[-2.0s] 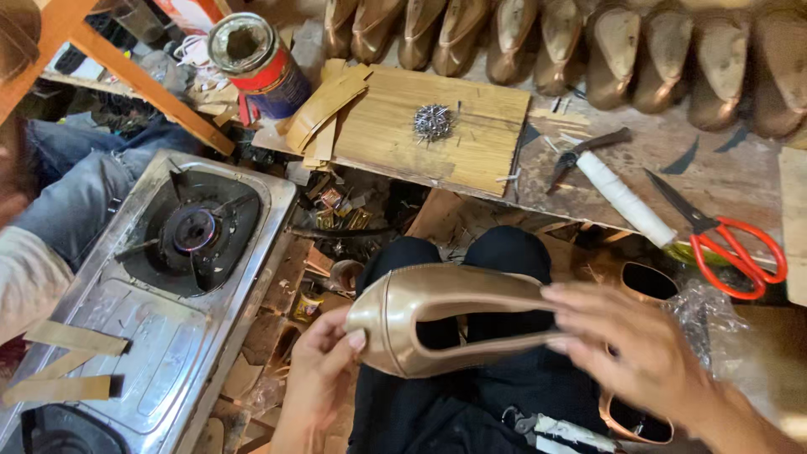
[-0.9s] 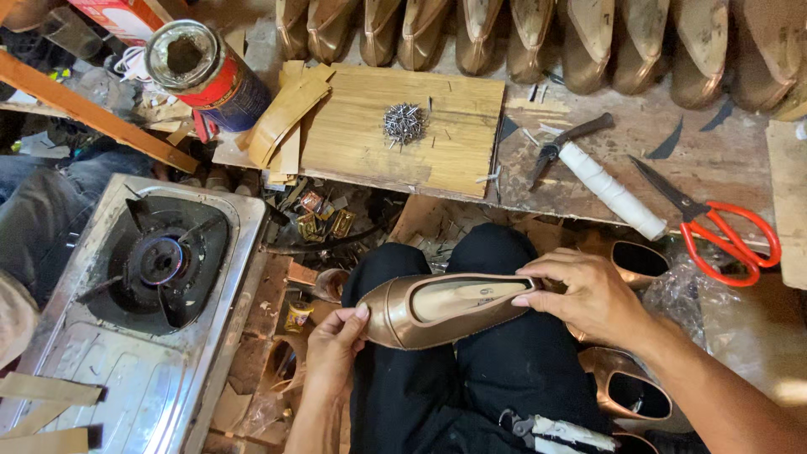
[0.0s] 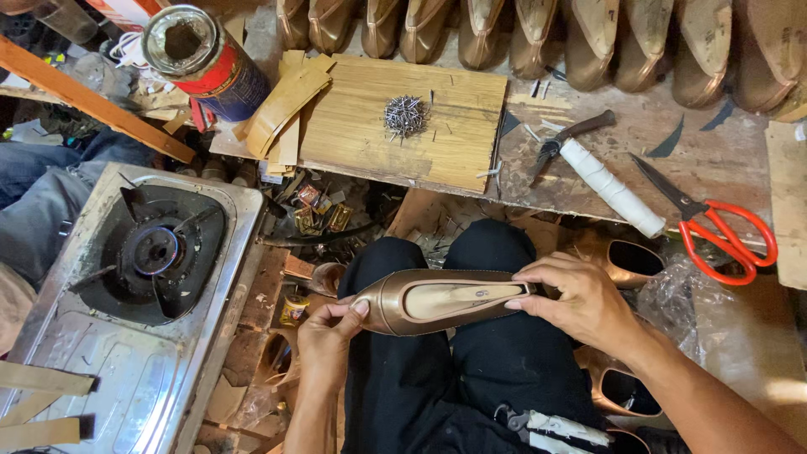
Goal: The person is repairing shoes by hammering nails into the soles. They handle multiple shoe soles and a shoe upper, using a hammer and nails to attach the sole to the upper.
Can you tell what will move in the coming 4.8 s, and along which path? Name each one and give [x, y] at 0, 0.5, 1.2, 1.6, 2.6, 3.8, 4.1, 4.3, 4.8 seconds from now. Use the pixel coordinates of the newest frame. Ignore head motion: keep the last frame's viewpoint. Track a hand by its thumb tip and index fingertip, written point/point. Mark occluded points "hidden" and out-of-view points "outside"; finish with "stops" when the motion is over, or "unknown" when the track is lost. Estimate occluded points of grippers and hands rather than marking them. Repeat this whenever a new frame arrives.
bronze shoe upper on a wooden last: [439, 301] [439, 309] [456, 333] [463, 333] [457, 347] [459, 373] [456, 360] [458, 364] [494, 450]
left hand: [359, 304]/[359, 309] [352, 317]/[352, 322] [361, 353]/[361, 354] [367, 352]/[367, 355] [362, 362]/[360, 367] [424, 343]/[447, 322] [419, 333]/[446, 315] [437, 353]/[447, 316] [497, 448]/[491, 400]
right hand: [514, 310]/[519, 284] [523, 323]/[519, 284] [547, 351]/[529, 314] [557, 346]/[539, 313] [549, 353]/[537, 309] [466, 356]/[457, 332] [465, 355]/[458, 330] [465, 358]/[459, 333] [512, 453]/[503, 410]

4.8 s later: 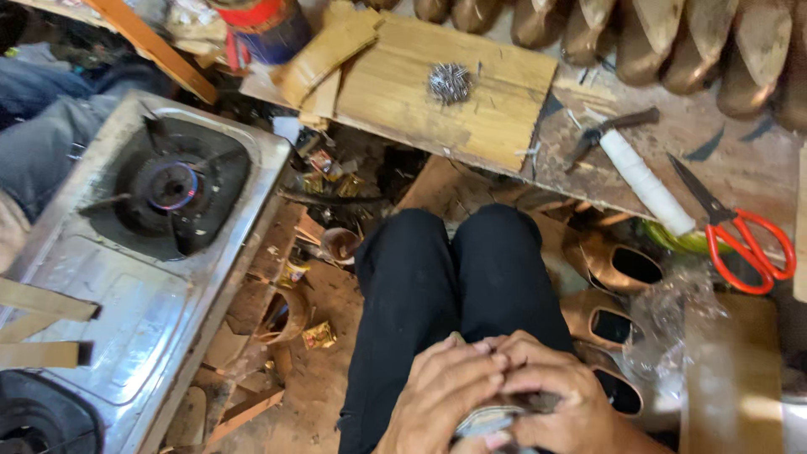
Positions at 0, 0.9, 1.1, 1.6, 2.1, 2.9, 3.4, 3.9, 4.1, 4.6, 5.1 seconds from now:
bronze shoe upper on a wooden last: [489, 426] [457, 321] [464, 320] [523, 367] [513, 375] [524, 333] [506, 316] [521, 327] [513, 326] [498, 332] [495, 335]
lasting pliers with white-wrapped handles: [540, 416] [538, 420] [569, 407] [595, 401] [629, 431] [588, 354] [581, 352] [592, 357] [581, 348] [555, 334] [545, 333]
left hand: [494, 423]/[494, 377] [451, 284]/[456, 262] [461, 288]/[463, 263] [526, 378]/[529, 330] [550, 418]/[559, 363] [534, 344]/[546, 300] [513, 325]/[524, 293] [525, 337]/[538, 304] [521, 331]/[533, 297] [511, 317]/[522, 276] [493, 303]/[520, 270]
right hand: [503, 433]/[500, 391] [544, 441]/[534, 400] [569, 433]/[563, 377] [616, 443]/[601, 433] [636, 451]/outside [574, 369]/[572, 359] [563, 365]/[564, 375] [573, 370]/[598, 392] [559, 358]/[576, 358] [536, 344]/[542, 335] [526, 338]/[537, 338]

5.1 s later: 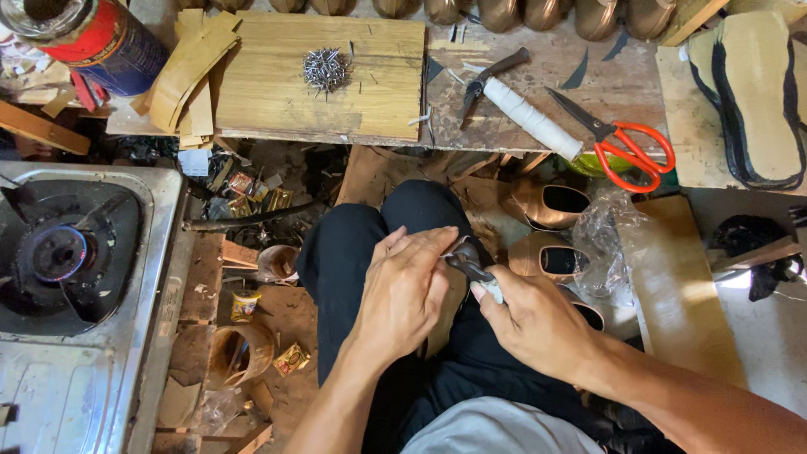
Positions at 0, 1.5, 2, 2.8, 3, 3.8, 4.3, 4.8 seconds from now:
bronze shoe upper on a wooden last: [446, 300] [423, 309] [411, 293] [410, 292] [405, 287] [388, 270] [394, 287] [401, 293]
lasting pliers with white-wrapped handles: [487, 284] [441, 345] hidden [463, 336] [475, 380] stops
left hand: [436, 272]/[452, 233] [406, 271]/[414, 239] [387, 269]/[395, 223] [396, 266]/[382, 221] [380, 261]/[364, 224] [336, 266]/[337, 237] [339, 286]/[337, 255] [353, 293]/[353, 268]
right hand: [478, 295]/[488, 291] [456, 291]/[468, 307] [456, 289]/[453, 275] [488, 327]/[497, 319] [524, 327]/[518, 308] [452, 315]/[453, 265] [466, 332]/[465, 287] [463, 338]/[469, 293]

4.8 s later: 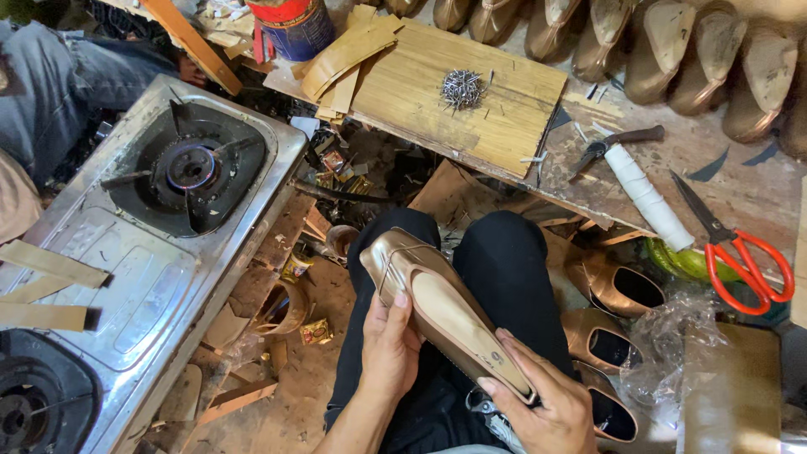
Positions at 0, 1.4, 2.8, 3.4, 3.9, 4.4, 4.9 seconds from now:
bronze shoe upper on a wooden last: [444, 313] [466, 381] [448, 279] [432, 282] [446, 275] [440, 285] [438, 280]
lasting pliers with white-wrapped handles: [498, 421] [498, 421] [549, 356] [544, 282] [534, 281] [541, 301] [537, 287]
left hand: [401, 295]/[407, 272] [414, 368]/[416, 370] [488, 315]/[477, 277] [484, 313]/[480, 279] [494, 306]/[489, 275] [484, 305]/[478, 284] [485, 307]/[479, 279]
right hand: [488, 381]/[509, 340] [525, 386]/[537, 387] [536, 388]/[542, 368] [523, 289]/[527, 298] [513, 302]/[510, 287] [528, 309]/[516, 304] [514, 306]/[514, 306]

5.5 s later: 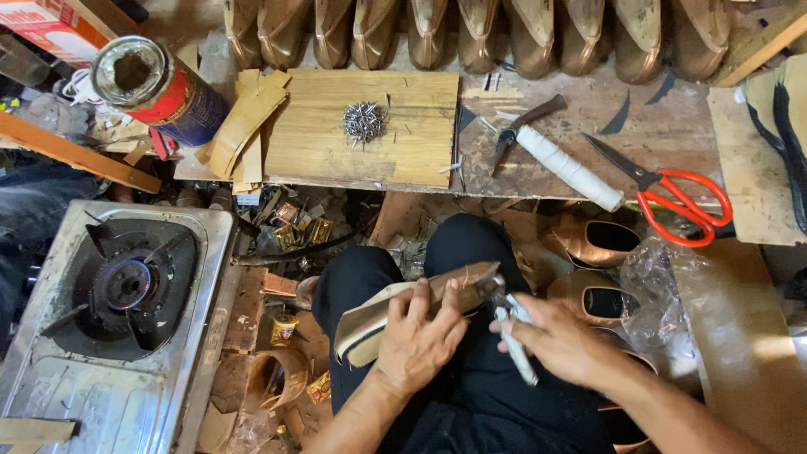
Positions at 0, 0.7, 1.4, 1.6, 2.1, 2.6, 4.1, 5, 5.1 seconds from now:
bronze shoe upper on a wooden last: [414, 311] [414, 310] [416, 310] [415, 307] [415, 302] [416, 302] [408, 314] [438, 267] [442, 267]
lasting pliers with white-wrapped handles: [511, 320] [505, 320] [491, 304] [489, 300] [520, 288] [542, 304] [546, 323] [455, 358] [464, 361]
left hand: [456, 326]/[461, 310] [459, 327]/[463, 310] [462, 319]/[464, 300] [456, 320]/[461, 304] [467, 318]/[460, 297] [469, 315]/[456, 296] [485, 282]/[476, 263] [409, 344]/[394, 319] [415, 348]/[403, 326]
right hand: [509, 321]/[501, 314] [496, 323]/[492, 316] [501, 328]/[499, 297] [498, 324]/[496, 295] [514, 292]/[513, 289] [516, 300]/[507, 307] [525, 329]/[522, 297] [458, 369]/[442, 345] [468, 372]/[449, 343]

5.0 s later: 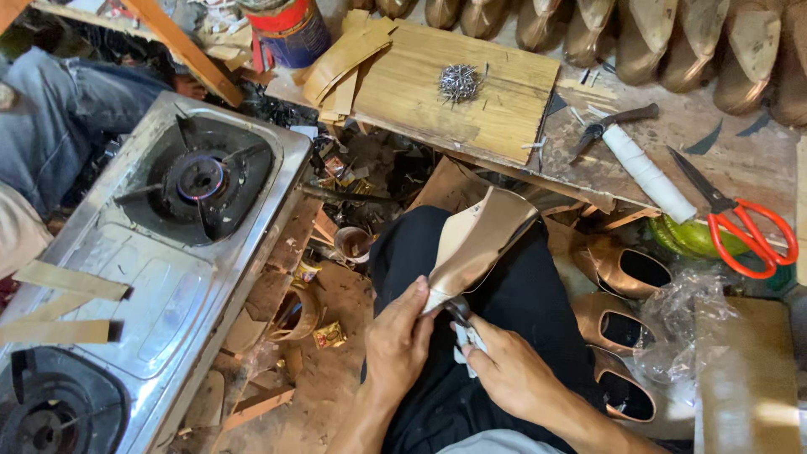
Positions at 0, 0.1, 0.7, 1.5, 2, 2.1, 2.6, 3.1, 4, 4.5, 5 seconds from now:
bronze shoe upper on a wooden last: [479, 246] [485, 246] [482, 240] [477, 241] [475, 240] [470, 244] [490, 304] [464, 348] [473, 331] [461, 318] [496, 321]
lasting pliers with white-wrapped handles: [469, 338] [478, 342] [468, 312] [475, 314] [505, 298] [549, 273] [617, 337] [603, 365] [575, 417] [551, 377] [545, 315]
left hand: [431, 312]/[424, 283] [437, 317]/[434, 291] [435, 300]/[426, 276] [433, 279]/[431, 251] [433, 296]/[425, 248] [431, 294]/[422, 252] [402, 287]/[393, 243] [405, 300]/[418, 284] [394, 301]/[417, 267] [458, 301]/[453, 255] [511, 307]/[506, 251]
right hand: [471, 348]/[458, 323] [481, 353]/[467, 323] [463, 318]/[464, 297] [477, 327]/[473, 303] [499, 303]/[500, 297] [534, 283]/[534, 276] [557, 349]/[566, 309] [515, 406]/[515, 404] [523, 416]/[545, 379] [533, 387]/[531, 367] [544, 333]/[530, 309]

